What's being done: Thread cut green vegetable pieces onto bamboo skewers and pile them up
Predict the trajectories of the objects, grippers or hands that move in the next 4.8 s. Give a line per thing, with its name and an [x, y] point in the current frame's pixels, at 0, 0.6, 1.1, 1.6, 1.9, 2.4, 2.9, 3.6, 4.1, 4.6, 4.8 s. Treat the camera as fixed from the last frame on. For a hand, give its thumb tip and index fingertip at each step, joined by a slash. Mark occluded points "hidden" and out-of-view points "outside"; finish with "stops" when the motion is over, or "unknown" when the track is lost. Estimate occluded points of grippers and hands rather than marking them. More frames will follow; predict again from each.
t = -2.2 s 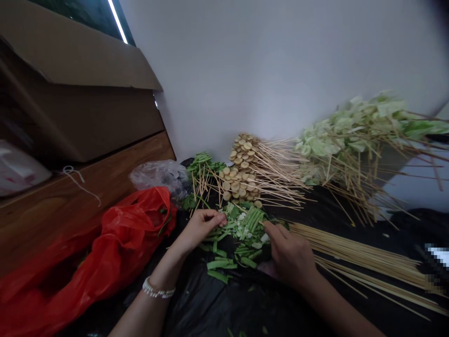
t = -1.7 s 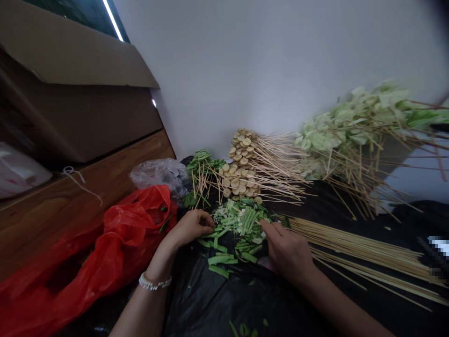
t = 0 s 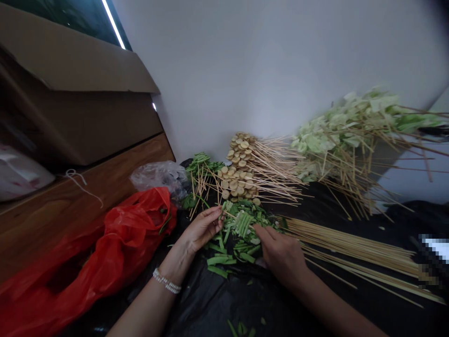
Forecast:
cut green vegetable piece: [224, 213] [228, 224] [228, 228] [234, 219] hidden hidden hidden hidden hidden hidden hidden
cut green vegetable piece: hidden hidden hidden hidden hidden [221, 244] [223, 216] [222, 208] [225, 213] stops
left hand: [224, 212]/[222, 208] [228, 216]/[226, 213] [228, 217]/[227, 215] [229, 216]/[230, 217] [216, 224]/[216, 223] [225, 235]/[217, 236] [228, 216]/[226, 216] [222, 212]/[222, 209] [225, 215]/[223, 212] [227, 217]/[226, 215] [228, 218]/[227, 216]

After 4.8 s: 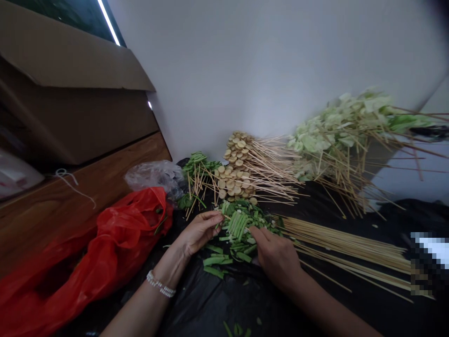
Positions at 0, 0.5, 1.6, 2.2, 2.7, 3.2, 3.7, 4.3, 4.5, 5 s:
bamboo skewer with green vegetable pieces: [247, 228] [248, 228] [257, 213] [250, 222] [248, 224] [248, 225] [249, 226] [248, 228] [248, 227] [250, 223]
cut green vegetable piece: hidden hidden [237, 233] [221, 208] [221, 208] [222, 209] [224, 210] [226, 213] [227, 216] hidden
left hand: [225, 218]/[223, 216] [227, 220]/[225, 218] [243, 236]/[240, 232] [221, 211]/[220, 206] [220, 211]/[219, 207] [221, 213]/[220, 206] [223, 215]/[222, 209] [225, 215]/[223, 212] [227, 217]/[225, 214] [225, 230]/[224, 226]
right hand: [263, 240]/[249, 231] [264, 242]/[249, 231] [268, 225]/[259, 216] [263, 232]/[252, 223] [262, 235]/[250, 225] [262, 237]/[249, 227] [262, 238]/[250, 229] [261, 238]/[249, 230] [261, 239]/[249, 231] [262, 234]/[251, 225]

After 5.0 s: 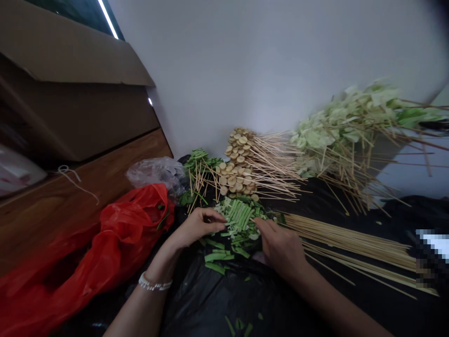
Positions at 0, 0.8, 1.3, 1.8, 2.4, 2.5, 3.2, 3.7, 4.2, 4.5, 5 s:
cut green vegetable piece: hidden [220, 245] [219, 225] [222, 208] [219, 206] [220, 206] [223, 209] [224, 211] [227, 216] hidden hidden
left hand: [227, 226]/[225, 222] [219, 247]/[220, 243] [222, 229]/[220, 225] [222, 211]/[224, 208] [220, 209]/[221, 205] [220, 209]/[221, 206] [223, 212]/[222, 207] [223, 213]/[223, 210] [226, 217]/[224, 214] [219, 212]/[219, 213] [211, 235]/[210, 232]

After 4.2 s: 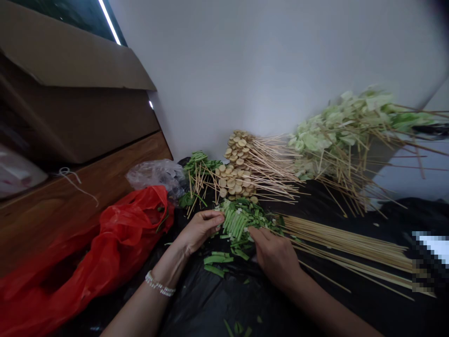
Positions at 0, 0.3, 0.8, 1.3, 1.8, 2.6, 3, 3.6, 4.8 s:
bamboo skewer with green vegetable pieces: [247, 227] [250, 219] [250, 221] [250, 221] [248, 222] [246, 226] [245, 227] [246, 226] [235, 187]
cut green vegetable piece: hidden hidden [213, 234] [216, 226] [219, 214] [216, 207] [218, 210] [221, 212] hidden
left hand: [225, 218]/[223, 216] [218, 214]/[218, 216] [210, 237]/[209, 235] [218, 233]/[220, 229] [221, 219]/[221, 212] [216, 212]/[217, 208] [217, 217]/[218, 212] [224, 219]/[223, 216] [192, 202]/[201, 193]
right hand: [259, 239]/[247, 230] [263, 232]/[252, 223] [262, 232]/[251, 223] [262, 232]/[251, 223] [261, 231]/[250, 222] [259, 236]/[247, 228] [258, 238]/[246, 229] [257, 236]/[246, 229] [266, 212]/[257, 215]

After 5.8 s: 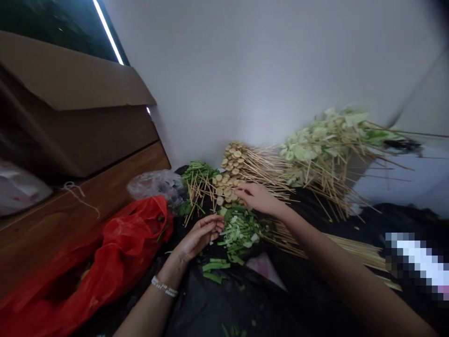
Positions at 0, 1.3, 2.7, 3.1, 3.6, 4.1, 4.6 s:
thin bamboo skewer: hidden [265, 226] [261, 237] [261, 237] [261, 233] stops
cut green vegetable piece: hidden hidden [222, 268] [224, 264] [226, 241] [228, 224] [231, 223]
left hand: [217, 223]/[223, 219] [226, 239]/[229, 237] [218, 271]/[220, 266] [218, 270]/[222, 268] [232, 230]/[229, 228] [229, 220]/[232, 220] [232, 224]/[232, 223]
right hand: [237, 191]/[237, 198] [270, 235]/[262, 234] [264, 242]/[258, 239] [265, 242]/[258, 238] [267, 239]/[260, 235] [269, 241]/[258, 231] [270, 243]/[257, 233]

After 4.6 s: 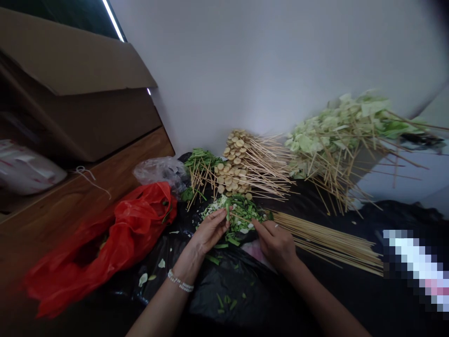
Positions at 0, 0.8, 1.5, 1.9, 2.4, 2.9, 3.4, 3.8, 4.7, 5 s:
cut green vegetable piece: [228, 212] [229, 217] [235, 221] [248, 226] hidden hidden hidden hidden hidden hidden
cut green vegetable piece: hidden hidden hidden hidden hidden [208, 217] [224, 215] stops
left hand: [228, 212]/[229, 211] [231, 214]/[228, 212] [235, 217]/[234, 216] [250, 227]/[249, 226] [211, 216]/[214, 214] [208, 220]/[212, 218] [227, 218]/[226, 212] stops

